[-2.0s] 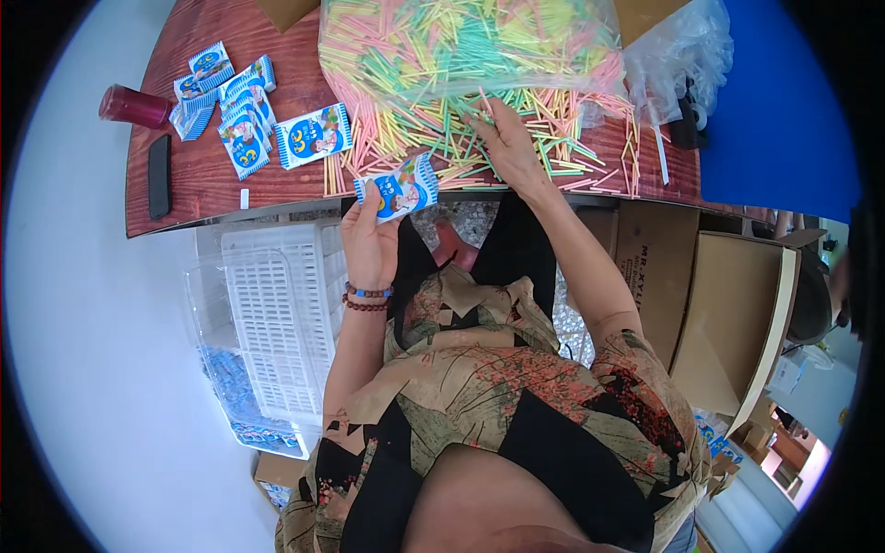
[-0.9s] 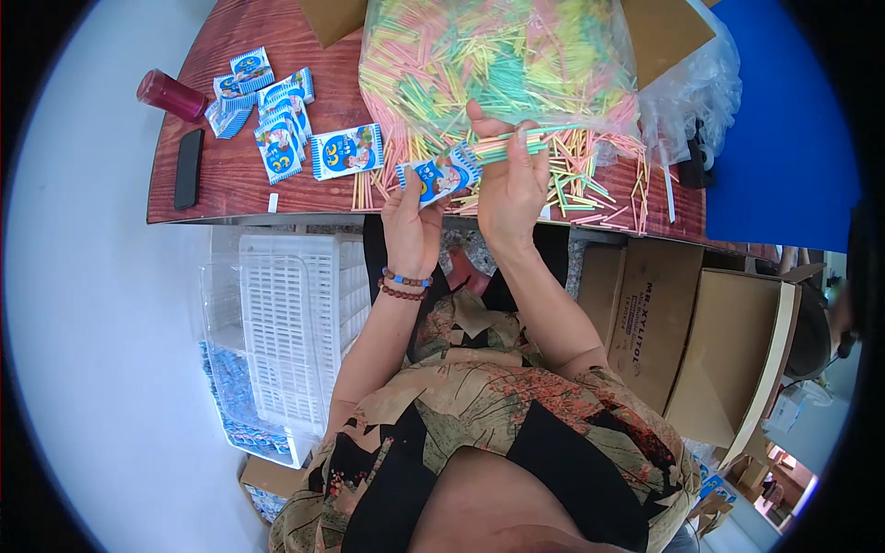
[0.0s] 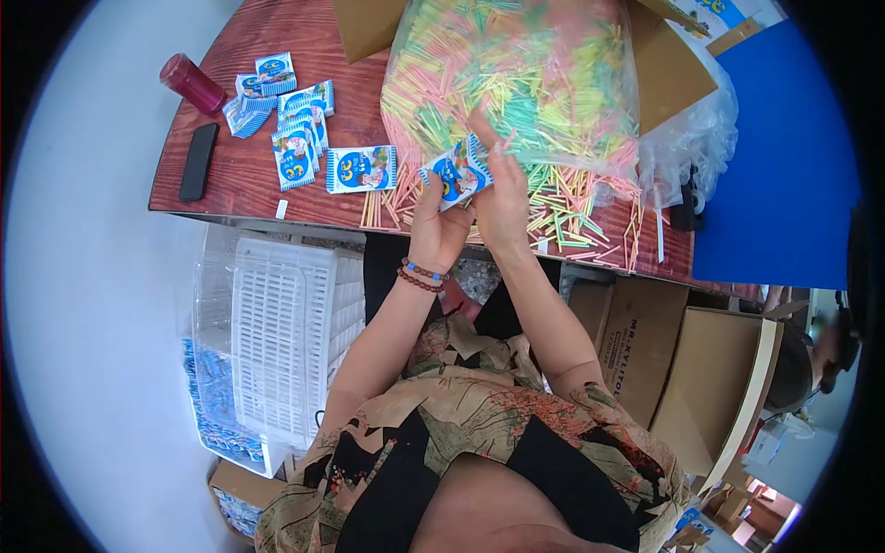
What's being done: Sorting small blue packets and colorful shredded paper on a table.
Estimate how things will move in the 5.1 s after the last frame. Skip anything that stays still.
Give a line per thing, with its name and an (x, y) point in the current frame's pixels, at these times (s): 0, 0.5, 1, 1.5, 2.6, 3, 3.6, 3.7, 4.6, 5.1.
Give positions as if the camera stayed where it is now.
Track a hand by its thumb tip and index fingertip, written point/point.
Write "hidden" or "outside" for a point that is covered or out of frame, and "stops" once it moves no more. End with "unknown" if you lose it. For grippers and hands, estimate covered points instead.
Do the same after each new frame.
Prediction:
small blue and white packet: (458, 171) (443, 164) (431, 155) (402, 170) (308, 130) (304, 113) (293, 128) (289, 132) stops
small blue and white packet: (361, 169) (361, 169) (361, 169) (361, 169) (361, 169) (361, 169) (361, 169) (361, 169) (344, 153) (365, 196)
left hand: (429, 174)/(450, 160) (421, 174)/(440, 159) (405, 170)/(424, 156) (398, 176)/(393, 162) (330, 146)/(283, 130) (323, 129)/(272, 113) (319, 129)/(264, 122) (311, 131)/(258, 126) (332, 147)/(320, 145) (354, 183)/(351, 167)
right hand: (499, 145)/(478, 121) (532, 137)/(512, 122) (481, 161)/(482, 144) (441, 159)/(438, 154) (322, 106)/(338, 94) (330, 103)/(342, 98) (350, 97)/(353, 91) (365, 103)/(367, 97) (402, 160)/(407, 144) (394, 181)/(395, 184)

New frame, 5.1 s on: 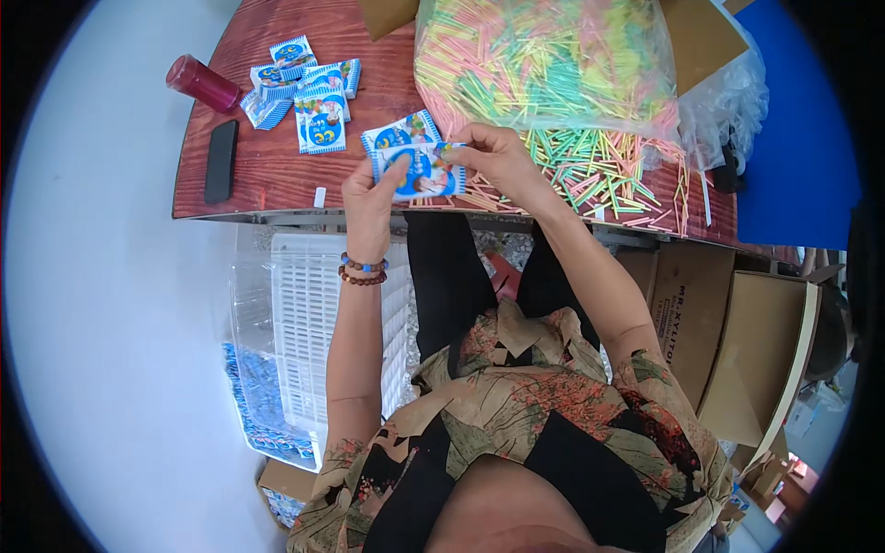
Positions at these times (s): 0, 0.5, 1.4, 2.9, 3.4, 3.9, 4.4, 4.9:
small blue and white packet: (419, 171) (484, 207) (571, 199) (528, 197) (520, 200) (522, 194) (532, 168) (528, 164)
bunch of pastel candy straws: hidden hidden hidden (619, 135) (602, 145) (624, 129) (612, 131) (594, 133)
left hand: (402, 159)/(396, 144) (462, 196)/(467, 189) (530, 184)/(542, 188) (489, 186)/(499, 185) (483, 190)/(493, 189) (487, 186)/(498, 185) (494, 160)/(509, 163) (492, 156)/(512, 158)
right hand: (446, 154)/(447, 158) (501, 197)/(504, 200) (632, 181)/(630, 174) (621, 136)/(613, 119) (600, 138)/(595, 125) (618, 130)/(609, 127) (624, 120)/(610, 111) (598, 126)/(584, 118)

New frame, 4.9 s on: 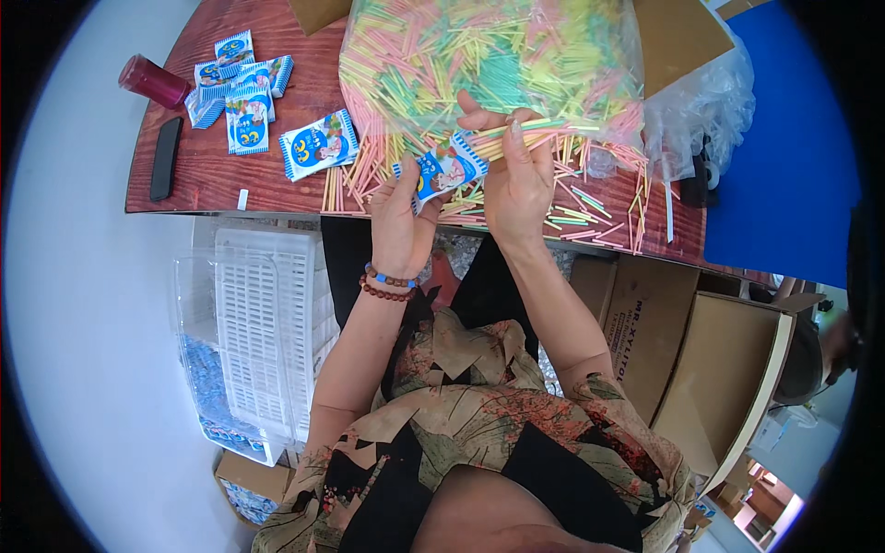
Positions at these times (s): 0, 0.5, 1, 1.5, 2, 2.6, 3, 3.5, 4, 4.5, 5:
small blue and white packet: (442, 169) (457, 148) (445, 139) (420, 134) (367, 139) (278, 167) (240, 131) stops
small blue and white packet: (318, 145) (318, 145) (318, 145) (318, 145) (318, 145) (318, 145) (318, 145) (318, 145) (291, 130) (322, 172) (386, 214)
left hand: (406, 159)/(428, 161) (417, 138)/(435, 133) (409, 137)/(435, 124) (387, 138)/(414, 120) (372, 143)/(373, 123) (283, 167)/(283, 155) (249, 167)/(230, 158) (306, 148)/(279, 143) (278, 137)/(268, 133) (296, 164)/(309, 157) (357, 205)/(365, 195)
right hand: (521, 126)/(504, 116) (518, 106)/(484, 77) (498, 99)/(471, 72) (498, 101)/(469, 102) (405, 110)/(404, 119) (292, 131)/(306, 142) (249, 108)/(264, 112) (412, 136)/(415, 127) (448, 146)/(449, 131) (356, 147)/(360, 150) (415, 200)/(411, 197)

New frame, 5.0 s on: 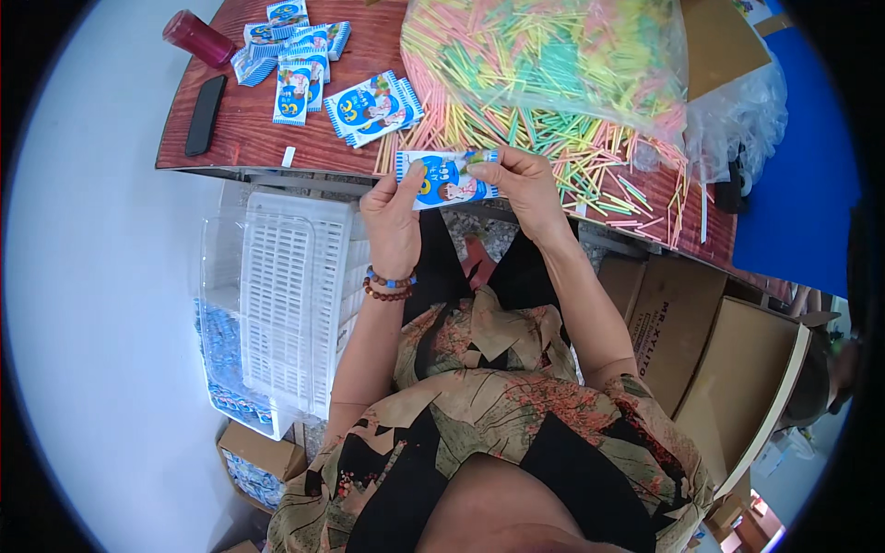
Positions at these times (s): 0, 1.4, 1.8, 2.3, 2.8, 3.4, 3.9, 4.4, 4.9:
small blue and white packet: (447, 178) (482, 203) (475, 201) (473, 199) (477, 197) (509, 160) (499, 163) (500, 161) (509, 144)
bunch of pastel candy straws: hidden hidden hidden (595, 118) (583, 138) (608, 137) (574, 140) (558, 143) hidden
left hand: (415, 168)/(423, 160) (438, 191)/(456, 196) (431, 192)/(448, 195) (434, 191)/(451, 191) (438, 189)/(455, 189) (462, 156)/(483, 159) (457, 158)/(479, 155) (460, 159)/(484, 154) (468, 145)/(489, 137)
right hand: (473, 170)/(469, 168) (563, 177)/(557, 141) (566, 152)/(560, 134) (578, 125)/(577, 121) (569, 143)/(572, 133) (616, 127)/(599, 120) (581, 132)/(568, 123) (554, 139)/(539, 124) (583, 116)/(554, 88)

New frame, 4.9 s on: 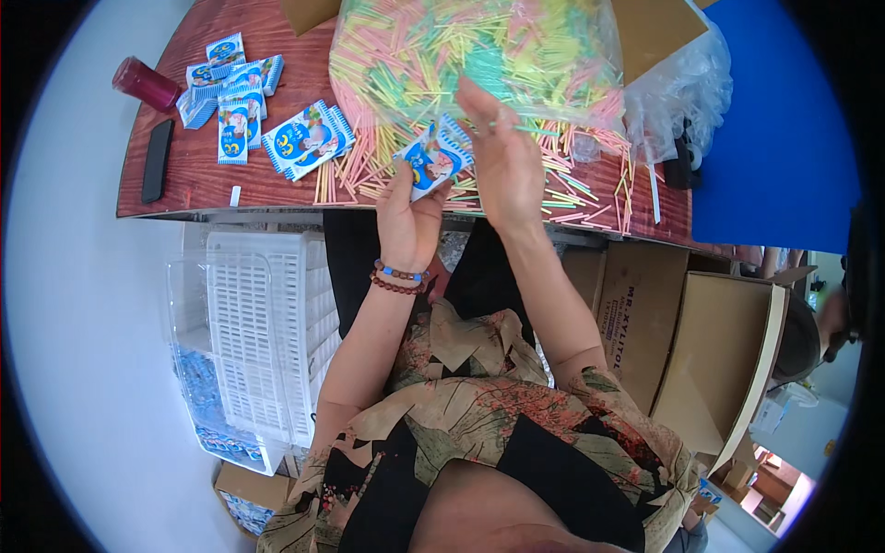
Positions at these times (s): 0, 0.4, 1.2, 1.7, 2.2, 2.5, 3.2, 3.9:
small blue and white packet: (434, 158) (413, 164) (411, 166) (366, 167) (319, 167) (227, 140) stops
small blue and white packet: (301, 138) (301, 138) (301, 138) (301, 138) (301, 138) (301, 138) (301, 138) (317, 146)
left hand: (395, 165)/(415, 153) (376, 170)/(400, 161) (374, 175)/(394, 164) (339, 181)/(358, 162) (310, 178)/(310, 160) (231, 175)/(208, 172) (290, 144)/(270, 146) (284, 154)/(277, 147)
right hand: (499, 117)/(468, 95) (551, 154)/(557, 151) (499, 121)/(494, 116) (400, 143)/(390, 129) (328, 154)/(329, 152) (235, 123)/(244, 121) (342, 139)/(340, 131) (339, 135)/(342, 137)

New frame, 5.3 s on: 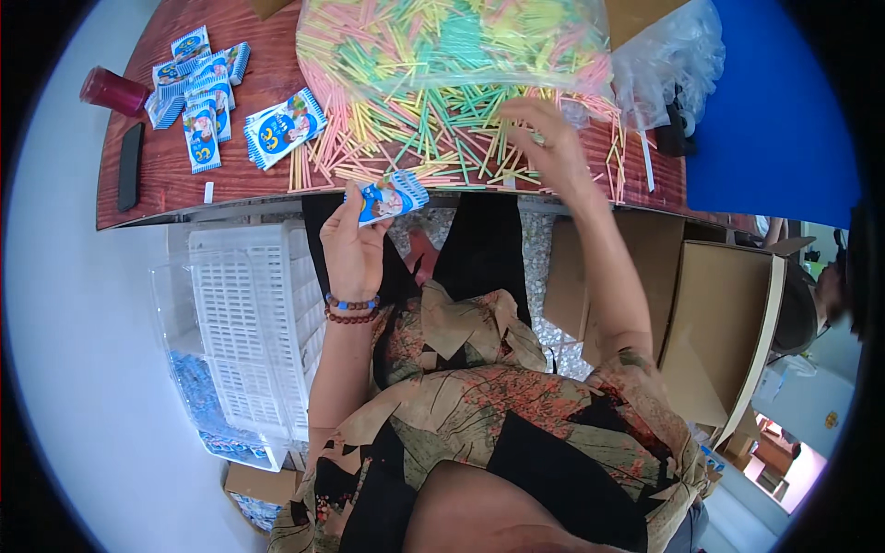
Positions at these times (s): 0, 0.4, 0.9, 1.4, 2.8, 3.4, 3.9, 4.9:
small blue and white packet: (387, 199) (397, 197) (398, 198) (398, 198) (409, 137) (415, 131) (414, 120) (406, 115)
bunch of pastel candy straws: hidden hidden hidden (518, 74) (488, 86) (478, 97) (474, 88) hidden
left hand: (349, 189)/(368, 191) (358, 189)/(379, 190) (361, 189)/(381, 189) (360, 191)/(378, 188) (370, 140)/(391, 142) (373, 134)/(397, 130) (376, 126)/(397, 118) (369, 125)/(391, 110)
right hand: (511, 138)/(501, 118) (522, 110)/(498, 98) (515, 106)/(498, 92) (515, 84)/(512, 70) (507, 70)/(493, 60) (469, 94)/(455, 84) (465, 79)/(442, 72) (445, 71)/(410, 54)

